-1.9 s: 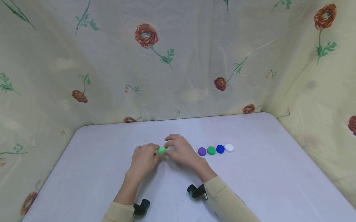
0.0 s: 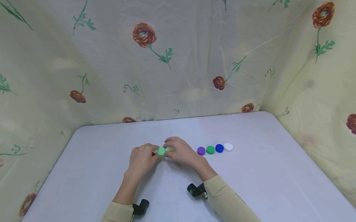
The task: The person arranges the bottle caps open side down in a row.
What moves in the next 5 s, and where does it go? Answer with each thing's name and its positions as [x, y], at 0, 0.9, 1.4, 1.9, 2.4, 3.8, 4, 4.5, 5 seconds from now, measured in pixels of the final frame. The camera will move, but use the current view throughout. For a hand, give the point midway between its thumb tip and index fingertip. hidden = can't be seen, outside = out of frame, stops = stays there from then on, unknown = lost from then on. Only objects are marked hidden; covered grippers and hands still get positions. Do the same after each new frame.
left hand: [165, 150] [166, 151] [167, 152] [167, 152] [164, 152] [157, 153] stops
right hand: [169, 149] [170, 150] [171, 151] [171, 150] [169, 150] [160, 153] stops

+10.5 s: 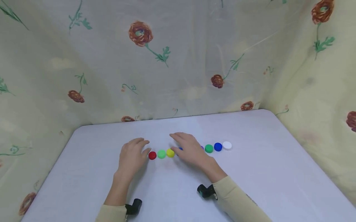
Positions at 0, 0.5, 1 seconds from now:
right hand: [175, 139] [185, 137] [192, 133]

